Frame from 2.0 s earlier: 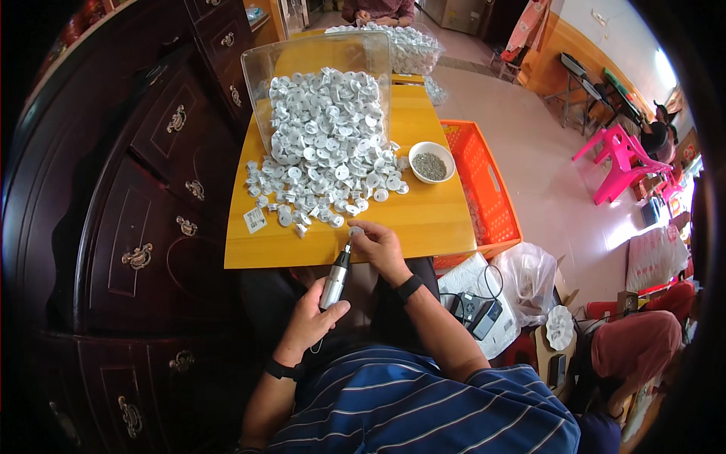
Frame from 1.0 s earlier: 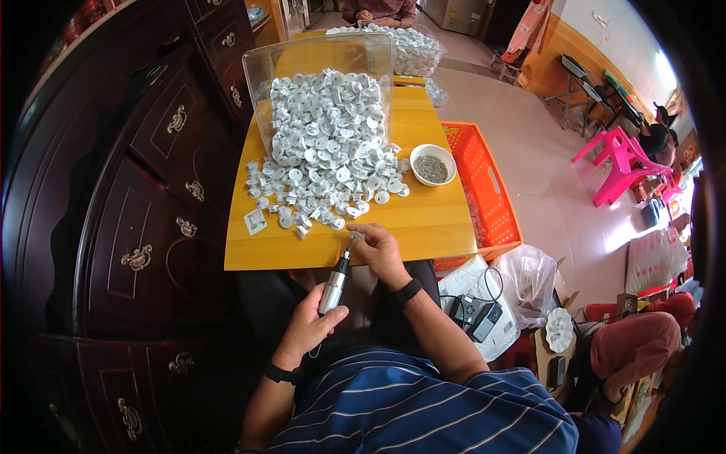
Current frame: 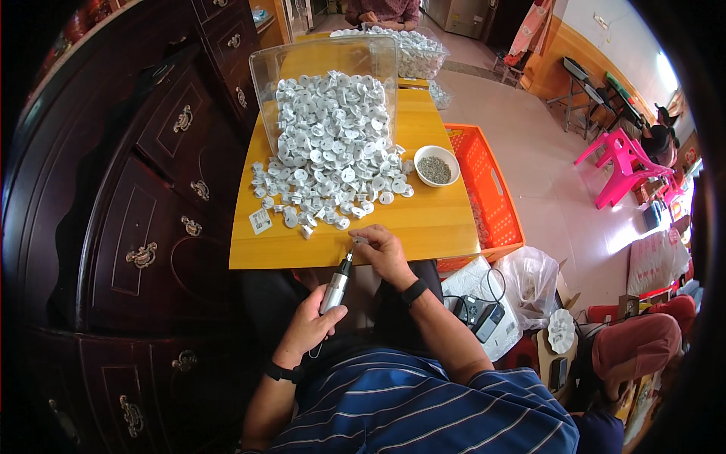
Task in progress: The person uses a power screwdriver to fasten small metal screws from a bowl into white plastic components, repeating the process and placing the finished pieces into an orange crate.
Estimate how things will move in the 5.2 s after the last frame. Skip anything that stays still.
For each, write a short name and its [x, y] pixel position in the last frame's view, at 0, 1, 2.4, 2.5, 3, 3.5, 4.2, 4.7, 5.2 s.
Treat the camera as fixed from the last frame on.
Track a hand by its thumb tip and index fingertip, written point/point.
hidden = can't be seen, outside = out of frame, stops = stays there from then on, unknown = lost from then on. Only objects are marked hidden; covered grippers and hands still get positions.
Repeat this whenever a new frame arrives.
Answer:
silver and black power screwdriver: [337, 287] [325, 296] [284, 307] [286, 308] [348, 283] [351, 280] [351, 280] [351, 282] [338, 293]
white plastic component: [358, 239] [376, 232] [451, 199] [446, 200] [376, 232] [373, 235] [373, 236] [373, 236] [389, 230]
left hand: [347, 309]/[342, 292] [334, 322]/[331, 299] [293, 330]/[287, 307] [296, 330]/[291, 307] [356, 313]/[351, 285] [361, 307]/[354, 281] [358, 305]/[355, 284] [354, 300]/[358, 290] [343, 316]/[343, 304]
right hand: [358, 246]/[352, 232] [373, 235]/[368, 221] [448, 198]/[444, 189] [443, 200]/[438, 191] [371, 232]/[367, 223] [369, 235]/[365, 227] [369, 237]/[365, 229] [368, 237]/[365, 229] [386, 228]/[380, 227]

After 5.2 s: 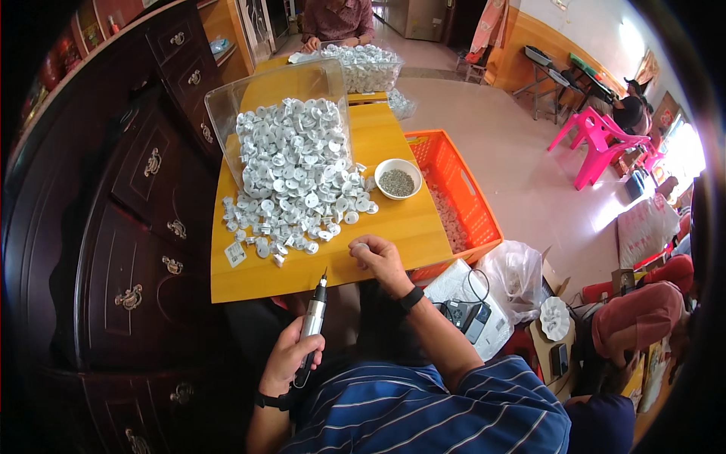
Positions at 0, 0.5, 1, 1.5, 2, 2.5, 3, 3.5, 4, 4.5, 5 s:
silver and black power screwdriver: [314, 317] [311, 326] [312, 326] [315, 327] [312, 323] [300, 326] [305, 329] [308, 326] [313, 322] stops
left hand: [321, 338]/[321, 326] [317, 346]/[316, 336] [319, 347]/[318, 335] [329, 346]/[326, 329] [321, 343]/[320, 328] [312, 348]/[309, 331] [315, 350]/[312, 337] [318, 348]/[316, 334] [322, 346]/[320, 330] [326, 346]/[324, 329] [326, 345]/[324, 324]
right hand: [355, 247]/[350, 246] [442, 203]/[450, 190] [438, 181]/[446, 169] [527, 448]/outside [518, 436]/[503, 437] [365, 186]/[368, 189] [397, 180]/[400, 180] [399, 177]/[399, 179] [396, 173]/[399, 173] [378, 193]/[385, 192] [329, 262]/[332, 258]

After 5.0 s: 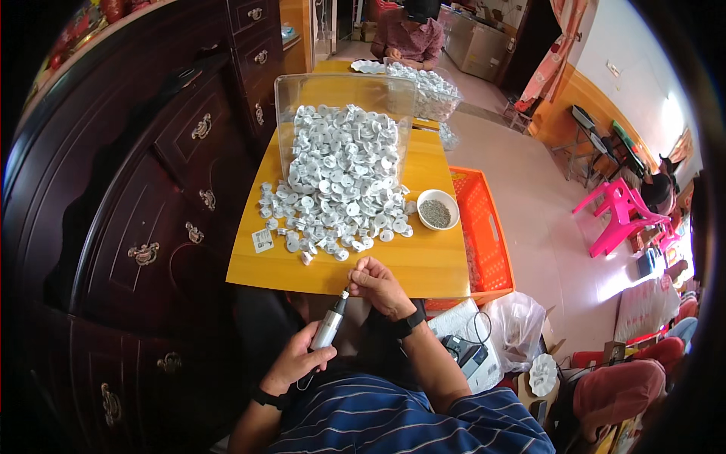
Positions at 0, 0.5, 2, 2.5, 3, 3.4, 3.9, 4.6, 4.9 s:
white plastic component: hidden hidden hidden [363, 244] [361, 261] [362, 268] [358, 270] stops
right hand: [355, 272]/[359, 269] [351, 278]/[354, 274] [352, 259]/[355, 250] [359, 253]/[364, 246] [364, 262]/[362, 253] [357, 268]/[357, 259] [354, 270]/[350, 265] stops

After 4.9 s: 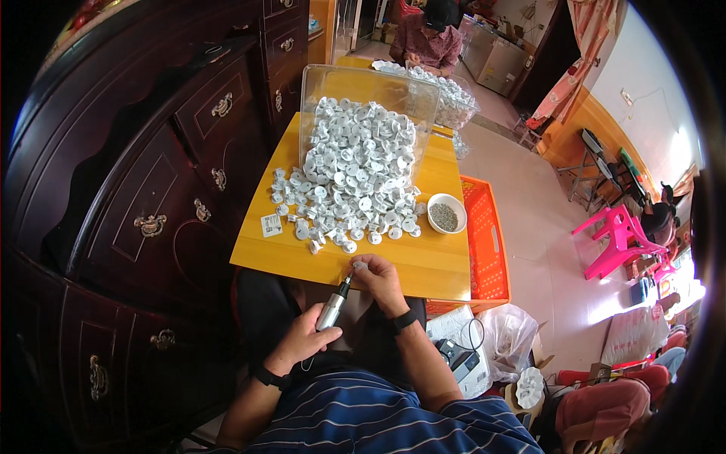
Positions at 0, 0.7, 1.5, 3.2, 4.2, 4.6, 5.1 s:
silver and black power screwdriver: [332, 309] [331, 310] [329, 312] [319, 318] [325, 317] [328, 317] [322, 318]
white plastic component: [360, 266] [359, 267] [358, 269] [444, 256] stops
left hand: [340, 331]/[337, 313] [338, 328]/[337, 319] [337, 327]/[333, 325] [322, 341]/[322, 330] [329, 341]/[328, 330] stops

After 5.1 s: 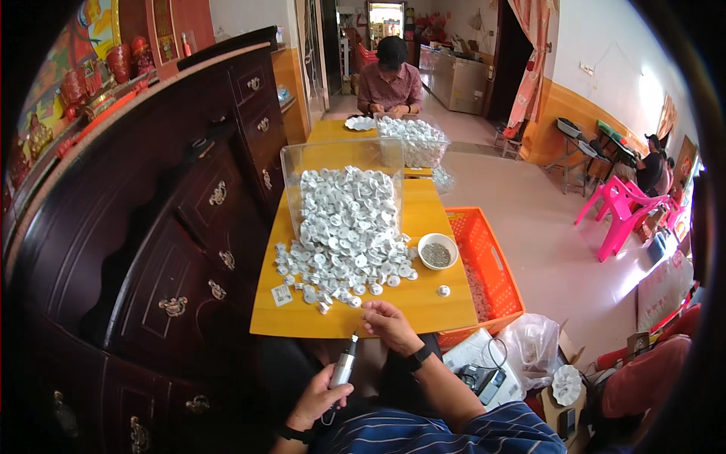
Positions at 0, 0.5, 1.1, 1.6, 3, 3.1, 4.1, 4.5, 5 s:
silver and black power screwdriver: [343, 369] [342, 369] [340, 363] [340, 361] [343, 358] [343, 358] [348, 358] [354, 353] [354, 351]
white plastic component: [394, 280] [394, 280] [394, 280] [394, 280] [394, 280] [394, 280] [394, 295] [378, 307] [374, 311]
left hand: [353, 387]/[350, 374] [351, 387]/[349, 375] [347, 382]/[347, 367] [347, 380]/[347, 363] [345, 378]/[349, 362] [345, 378]/[349, 362] [354, 380]/[354, 366] [362, 375]/[360, 360] [363, 371]/[359, 356]
right hand: [369, 314]/[367, 311] [365, 318]/[363, 318] [363, 318]/[361, 316] [364, 318]/[361, 316] [375, 306]/[371, 298] [377, 303]/[375, 295] [390, 298]/[392, 293] [376, 308]/[376, 302] [373, 312]/[371, 304]

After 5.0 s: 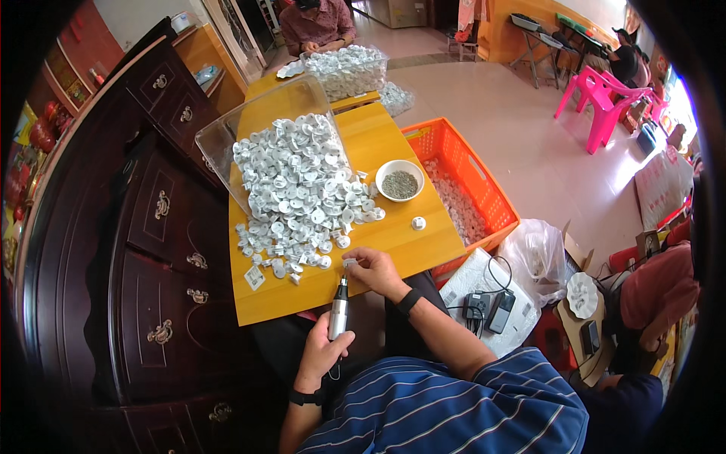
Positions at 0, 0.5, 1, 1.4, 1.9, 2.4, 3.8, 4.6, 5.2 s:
silver and black power screwdriver: [338, 314] [338, 315] [336, 316] [335, 316] [335, 316] [328, 318] [321, 325] [325, 324] [327, 321]
white plastic component: [349, 263] [349, 264] [350, 265] [348, 267] [347, 268] [354, 262] [405, 224] [405, 224] hidden
right hand: [349, 265]/[345, 257] [348, 267]/[345, 258] [349, 266]/[345, 259] [347, 269]/[344, 262] [348, 270]/[344, 263] [354, 261]/[349, 256] [393, 180]/[394, 180] [387, 191]/[391, 182] [365, 207]/[368, 205]

